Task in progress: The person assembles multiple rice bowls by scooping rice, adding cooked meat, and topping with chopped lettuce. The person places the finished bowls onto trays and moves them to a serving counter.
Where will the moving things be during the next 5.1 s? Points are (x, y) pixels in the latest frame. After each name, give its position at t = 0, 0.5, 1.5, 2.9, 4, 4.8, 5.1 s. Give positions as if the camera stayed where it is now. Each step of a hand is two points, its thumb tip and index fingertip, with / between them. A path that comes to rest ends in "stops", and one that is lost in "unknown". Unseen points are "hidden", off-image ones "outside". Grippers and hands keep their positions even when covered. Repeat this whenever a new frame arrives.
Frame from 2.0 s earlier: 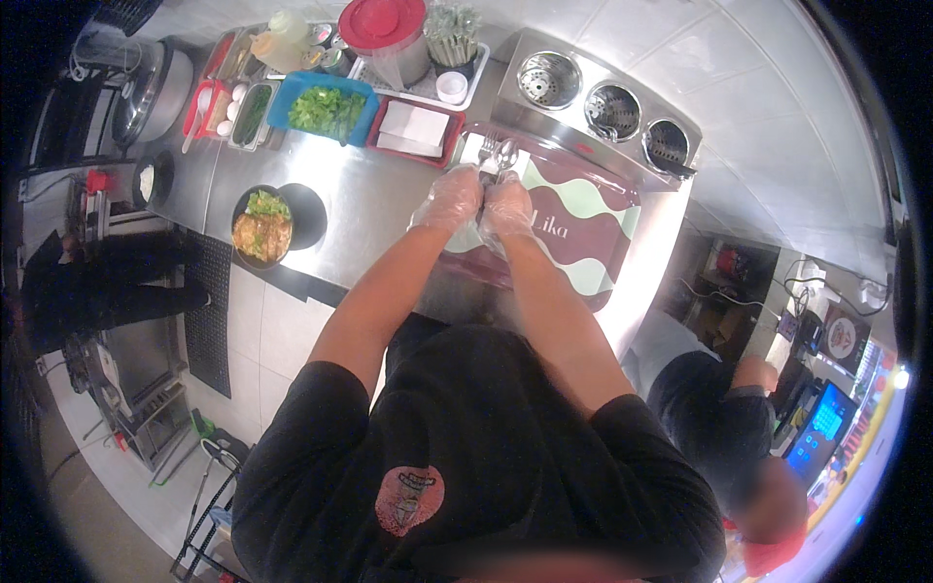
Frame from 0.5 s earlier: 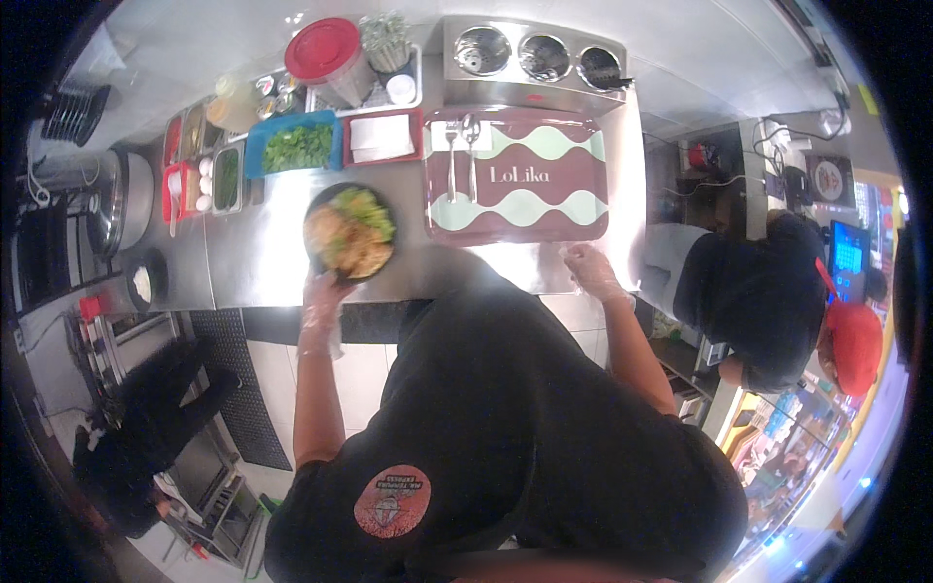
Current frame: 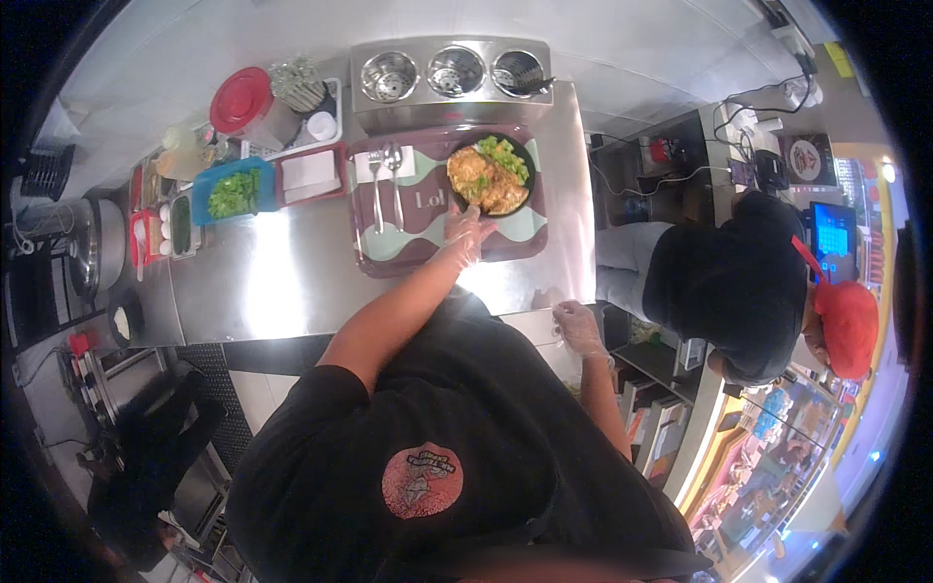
left hand: (478, 207)/(460, 196) (455, 273)/(465, 269) (334, 555)/(331, 532) outside outside outside/(378, 580) (375, 498)/(353, 491)
right hand: (553, 306)/(557, 308) (480, 285)/(481, 272) (336, 500)/(346, 496) (352, 446)/(364, 441) (384, 413)/(391, 410) (345, 433)/(350, 430) (329, 418)/(337, 416)

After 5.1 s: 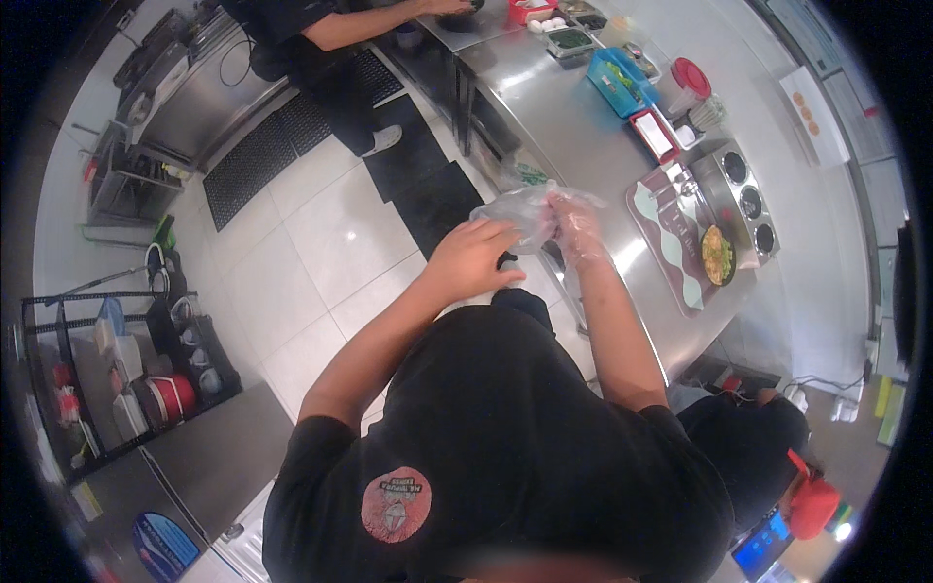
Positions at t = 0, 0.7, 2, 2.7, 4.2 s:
left hand: (520, 262)/(513, 235) (492, 171)/(495, 147) (350, 122)/(383, 122) (370, 74)/(390, 76) (419, 24)/(418, 23)
right hand: (551, 193)/(545, 203) (498, 192)/(498, 193) (366, 186)/(381, 184) (373, 136)/(378, 139) (638, 122)/(641, 132)

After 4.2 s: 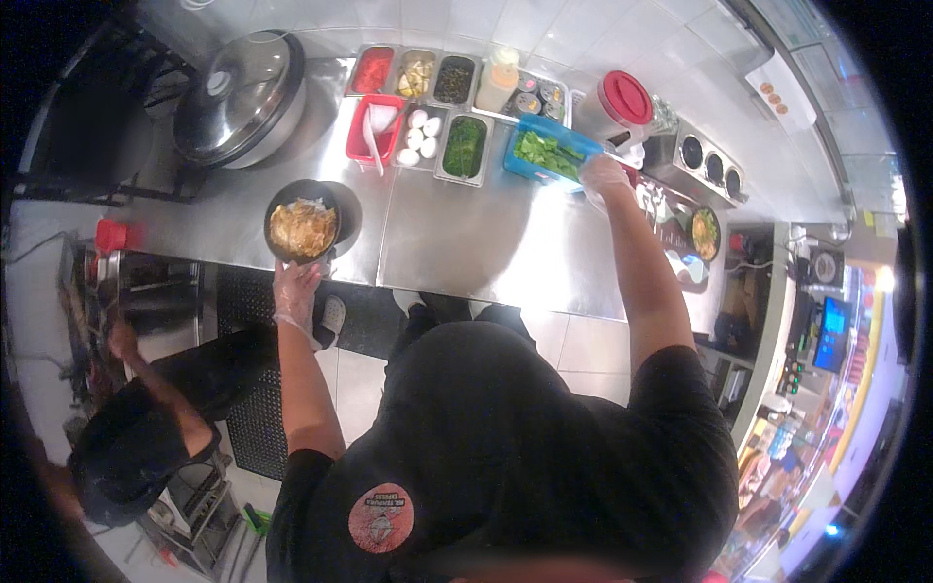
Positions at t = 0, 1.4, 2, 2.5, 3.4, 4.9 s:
black bowl of rice and meat: (303, 227) (513, 244) stops
metal tongs: (571, 157) (574, 158) (580, 158) (597, 162) (573, 168) (551, 224)
left hand: (296, 261)/(286, 250) (462, 287)/(437, 274) (358, 397)/(351, 389) (325, 302)/(330, 309) (331, 315)/(332, 320) (331, 330)/(332, 335)
right hand: (588, 173)/(592, 174) (584, 165)/(591, 165) (591, 165)/(597, 167) (604, 170)/(611, 171) (576, 171)/(585, 171) (560, 230)/(568, 221)

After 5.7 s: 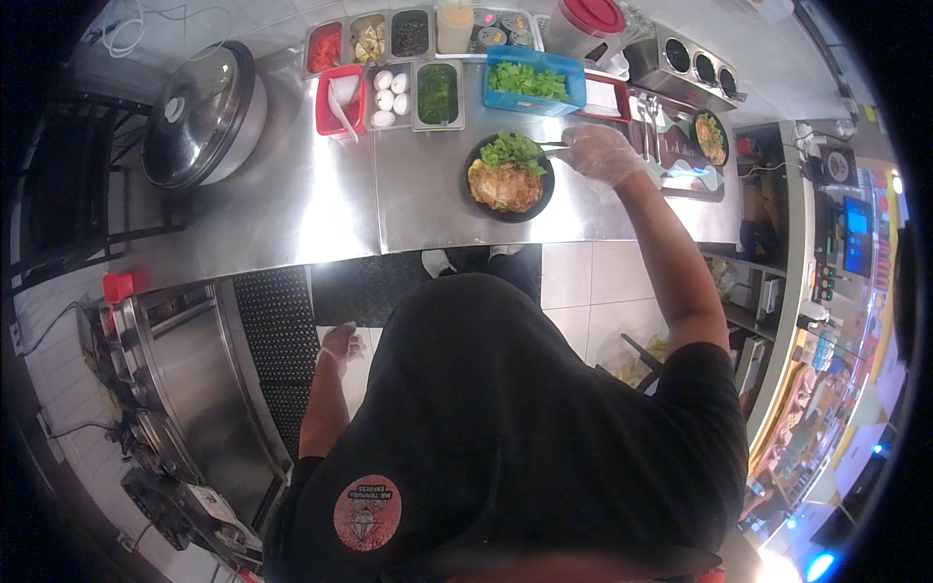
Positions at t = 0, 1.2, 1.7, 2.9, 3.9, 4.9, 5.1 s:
metal tongs: (545, 147) (533, 157) (554, 159) (564, 159) (577, 103) (569, 95) (567, 94)
squeeze bottle of sauce: (455, 26) (455, 26) (455, 26) (455, 26) (455, 26) (580, 37) (593, 150)
left hand: (353, 324)/(357, 328) (353, 322)/(356, 324) (351, 321)/(354, 314) (345, 345)/(347, 337) (370, 331)/(374, 333) (399, 349)/(404, 353) (369, 312)/(374, 313)
right hand: (559, 152)/(577, 147) (545, 160)/(565, 156) (568, 163)/(562, 161) (574, 162)/(589, 165) (572, 106)/(591, 109) (573, 31)/(570, 9) (570, 144)/(566, 129)

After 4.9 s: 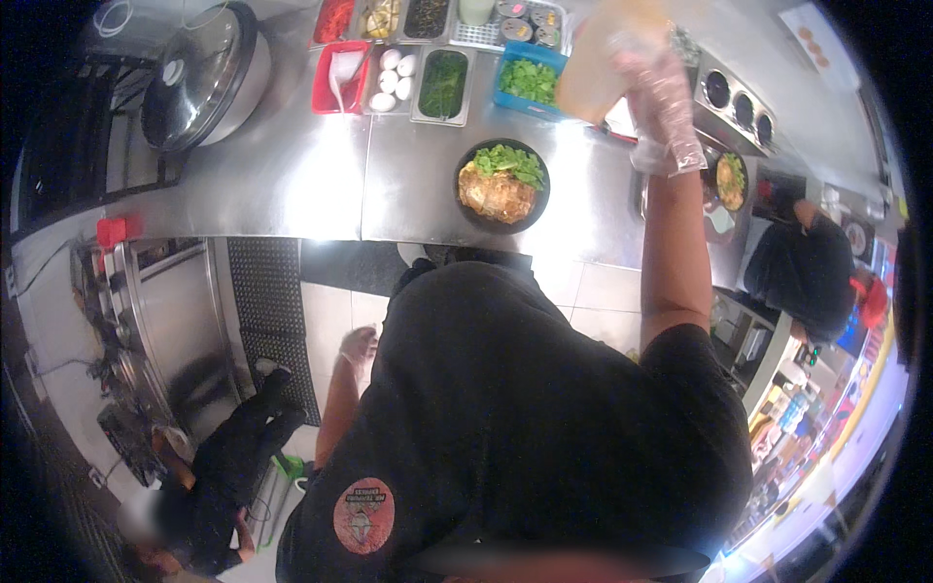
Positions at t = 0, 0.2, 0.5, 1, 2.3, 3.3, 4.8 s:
squeeze bottle of sauce: (605, 61) (593, 181) (589, 229) (576, 202) (559, 181) (548, 173) outside
left hand: (371, 327)/(375, 332) (347, 288)/(351, 288) (345, 299)/(349, 300) (340, 320)/(342, 321) (341, 315)/(344, 314) (344, 318)/(348, 319) (382, 340)/(383, 335)
right hand: (596, 54)/(602, 25) (568, 173)/(570, 152) (560, 228)/(573, 207) (547, 200)/(558, 190) (534, 188)/(553, 172) (524, 186)/(547, 168) (472, 12)/outside

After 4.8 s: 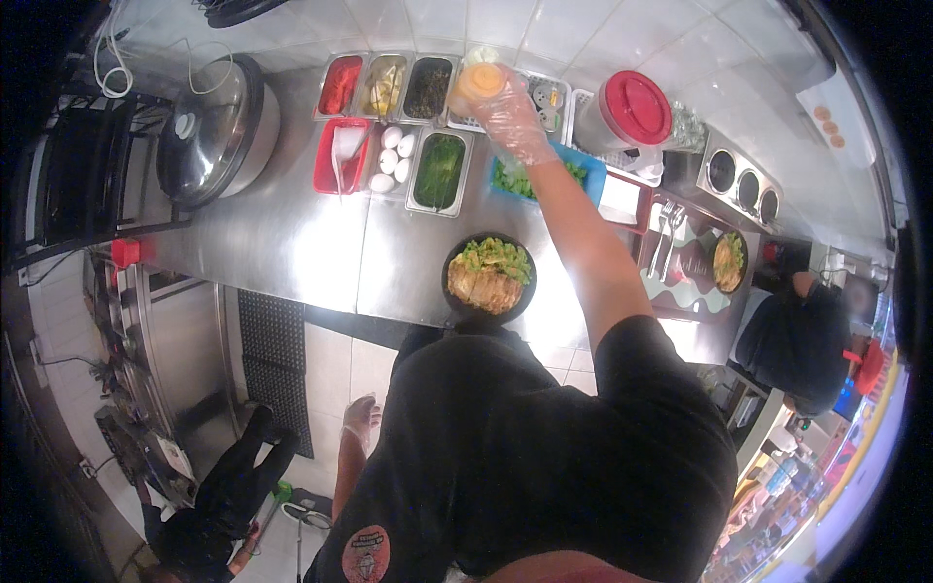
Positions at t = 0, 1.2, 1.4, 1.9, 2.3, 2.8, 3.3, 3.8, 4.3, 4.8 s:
seasoning shaker: hidden (555, 99) (605, 139) (511, 305) (525, 297) (517, 309) (488, 282) (522, 268) (542, 281) (590, 183)
left hand: (372, 398)/(374, 393) (392, 389)/(397, 395) (377, 377)/(381, 382) (350, 399)/(354, 399) (346, 409)/(351, 408) (342, 410)/(346, 408) (345, 412)/(349, 409) (351, 411)/(355, 409) (352, 387)/(354, 386) (356, 374)/(360, 373)
right hand: (469, 98)/(485, 75) (551, 107)/(569, 84) (607, 141)/(623, 119) (501, 313)/(523, 279) (518, 303)/(534, 274) (512, 310)/(529, 282) (484, 290)/(498, 253) (509, 272)/(535, 244) (534, 284)/(557, 256) (564, 193)/(596, 156)

